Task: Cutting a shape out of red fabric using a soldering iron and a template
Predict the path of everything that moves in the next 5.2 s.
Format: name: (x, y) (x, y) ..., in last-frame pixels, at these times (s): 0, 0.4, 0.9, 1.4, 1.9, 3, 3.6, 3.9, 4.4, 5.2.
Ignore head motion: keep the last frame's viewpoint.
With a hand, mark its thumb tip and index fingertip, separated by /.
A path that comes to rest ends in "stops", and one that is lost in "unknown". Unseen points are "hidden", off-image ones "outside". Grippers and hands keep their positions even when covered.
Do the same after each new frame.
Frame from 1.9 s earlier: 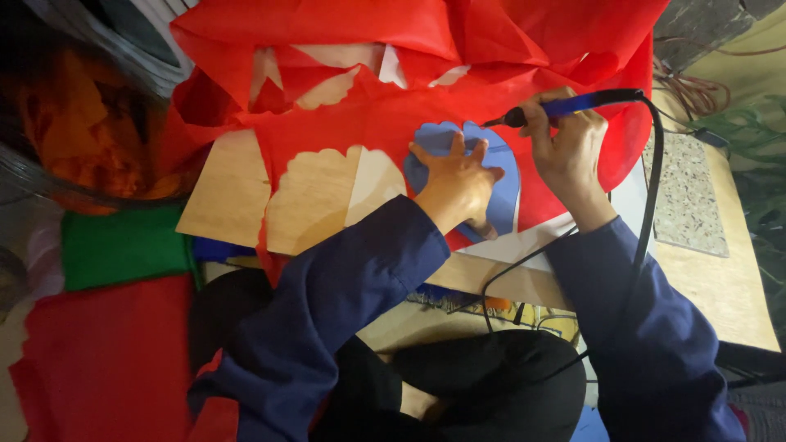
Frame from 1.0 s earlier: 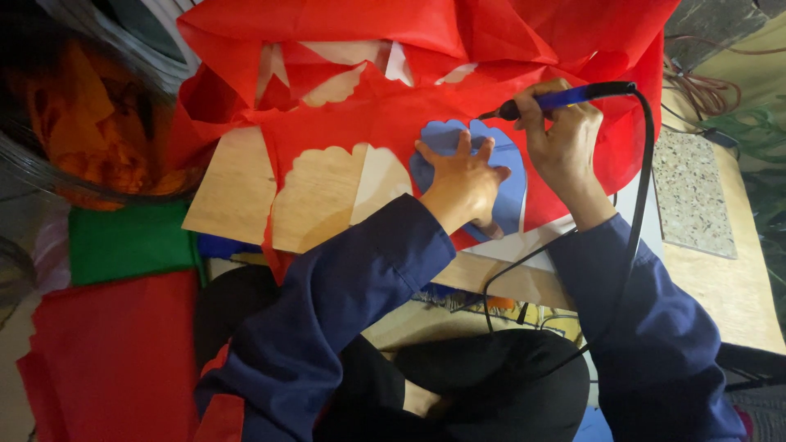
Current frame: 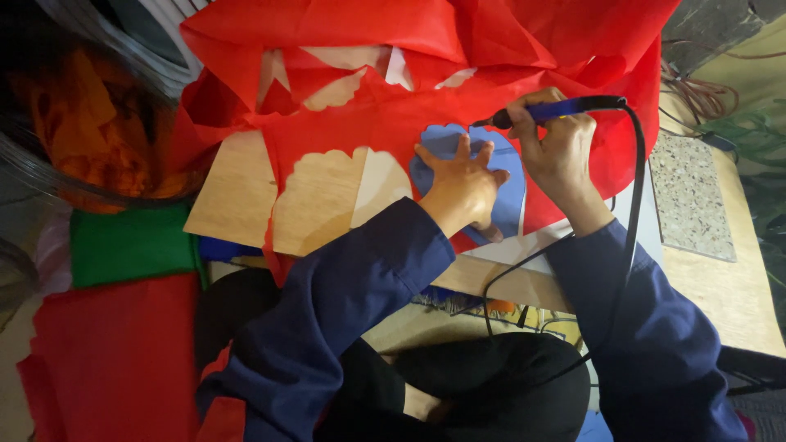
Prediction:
blue soldering iron: (544, 110) (548, 113) (552, 110) (545, 109) (546, 112) (531, 104) (528, 104) (523, 105) (523, 104) (537, 100)
left hand: (496, 236)/(502, 176) (479, 194)/(507, 179) (476, 196)/(509, 179) (488, 218)/(504, 179) (477, 210)/(500, 180) (479, 212)/(502, 177) (480, 217)/(502, 176) (477, 218)/(501, 178) (483, 219)/(500, 177) (486, 221)/(503, 175)
right hand: (511, 103)/(514, 113) (513, 107)/(516, 119) (519, 102)/(517, 114) (510, 104)/(512, 112) (514, 107)/(516, 118) (499, 98)/(499, 107) (491, 99)/(493, 110) (486, 98)/(486, 110) (488, 99)/(487, 109) (500, 95)/(500, 105)

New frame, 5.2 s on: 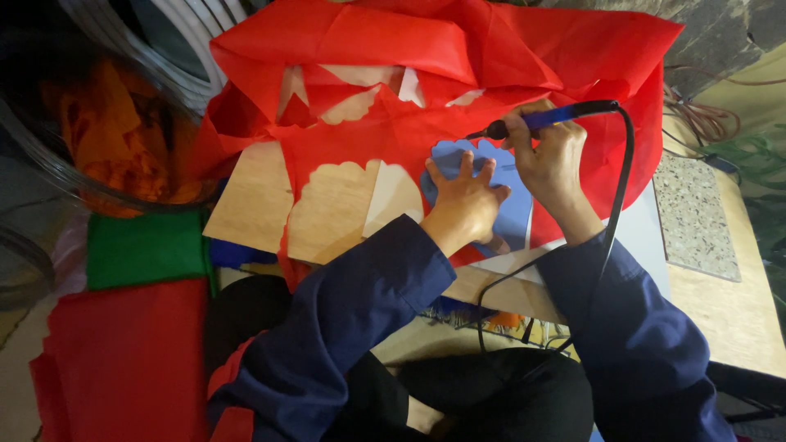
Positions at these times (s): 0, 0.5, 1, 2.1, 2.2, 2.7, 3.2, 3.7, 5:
blue soldering iron: (540, 119) (550, 128) (553, 129) (528, 123) (526, 123) (518, 122) (511, 122) (510, 123) (524, 116)
left hand: (490, 233)/(507, 190) (483, 228)/(504, 192) (493, 235)/(504, 191) (492, 236)/(504, 190) (493, 236)/(504, 189) (494, 240)/(503, 190) (492, 229)/(505, 189) (484, 213)/(507, 192) (488, 223)/(507, 191)
right hand: (505, 114)/(506, 122) (517, 120)/(518, 131) (522, 121)/(523, 131) (495, 117)/(493, 127) (494, 116)/(493, 126) (487, 116)/(485, 125) (476, 117)/(478, 127) (478, 116)/(479, 128) (492, 111)/(492, 123)

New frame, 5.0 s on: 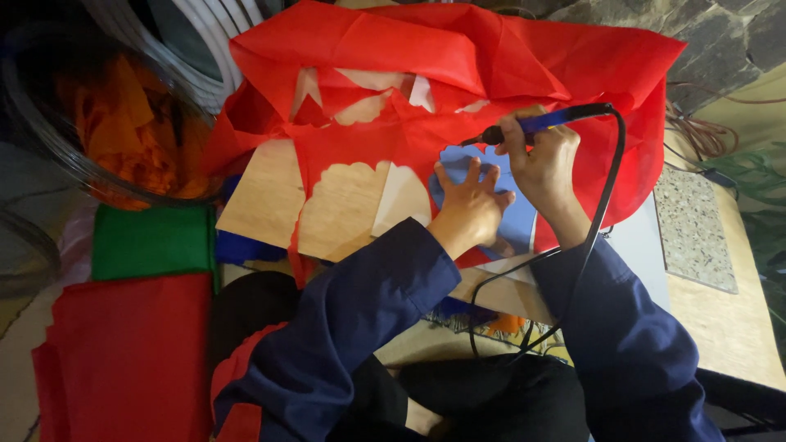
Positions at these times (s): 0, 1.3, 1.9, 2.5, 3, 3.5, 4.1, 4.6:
blue soldering iron: (534, 124) (545, 130) (534, 130) (521, 126) stops
left hand: (493, 228)/(513, 197) (499, 203)/(505, 196) (495, 205)/(504, 198) (498, 205)/(505, 197) (497, 206)/(506, 198) (499, 213)/(507, 198) (507, 243)/(503, 195) (503, 219)/(506, 197)
right hand: (504, 118)/(502, 130) (509, 133)/(521, 125) (500, 135)/(510, 127) (486, 132)/(494, 125) stops

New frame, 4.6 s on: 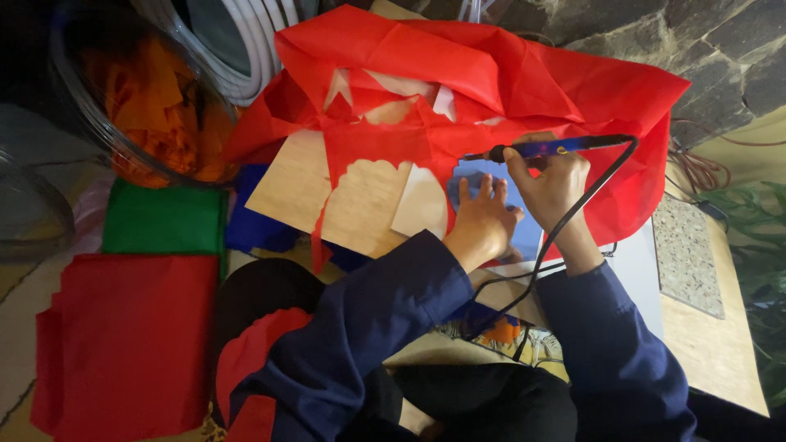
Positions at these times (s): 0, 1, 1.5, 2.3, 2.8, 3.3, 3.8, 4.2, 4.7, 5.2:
left hand: (517, 232)/(520, 212) (514, 219)/(523, 214) (522, 253)/(520, 209) (520, 253)/(518, 208) (520, 252)/(517, 208) (521, 253)/(519, 207) (515, 230)/(524, 209) (512, 218)/(523, 207) (515, 230)/(522, 205) (521, 244)/(519, 205)

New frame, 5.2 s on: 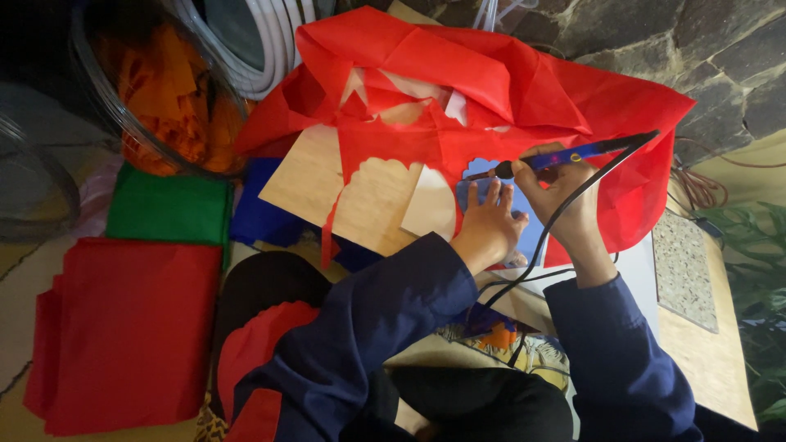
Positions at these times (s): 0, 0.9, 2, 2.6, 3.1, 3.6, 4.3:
blue soldering iron: (559, 157) (561, 159) (554, 162) (554, 163) (739, 299) (590, 331) (568, 299)
left hand: (525, 253)/(525, 216) (526, 250)/(524, 217) (518, 226)/(525, 218) (520, 235)/(521, 218) (501, 231)/(518, 219) (498, 247)/(510, 214) (498, 246)/(513, 213)
right hand: (516, 165)/(526, 157) (522, 168)/(530, 161) (512, 170)/(523, 163) (512, 173)/(521, 163) (724, 302)/(741, 288) (557, 311)/(573, 310) (533, 275)/(546, 275)

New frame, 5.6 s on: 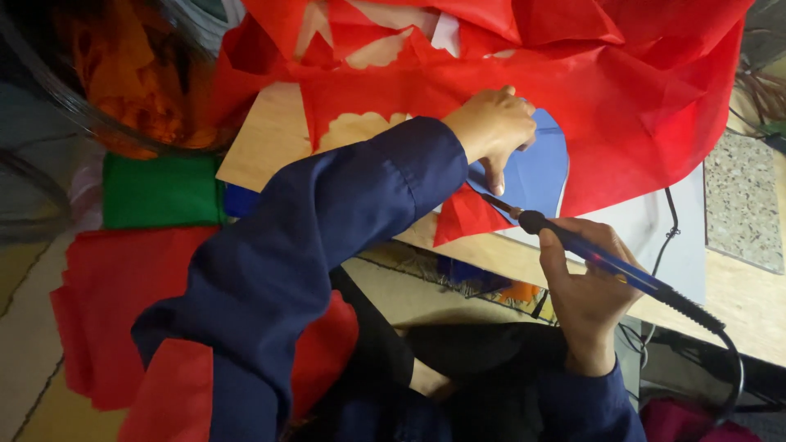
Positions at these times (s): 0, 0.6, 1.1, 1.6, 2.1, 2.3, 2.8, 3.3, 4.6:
blue soldering iron: (591, 253) (604, 254) (621, 262) (624, 266) (633, 274) (633, 277) (638, 280) (598, 276) (617, 273)
right hand: (543, 238)/(559, 226) (554, 241)/(573, 230) (566, 249)/(583, 234) (567, 252)/(585, 236) (577, 261)/(593, 245) (581, 263)/(599, 248) (585, 267)/(602, 252) (553, 254)/(573, 242) (564, 257)/(581, 244)

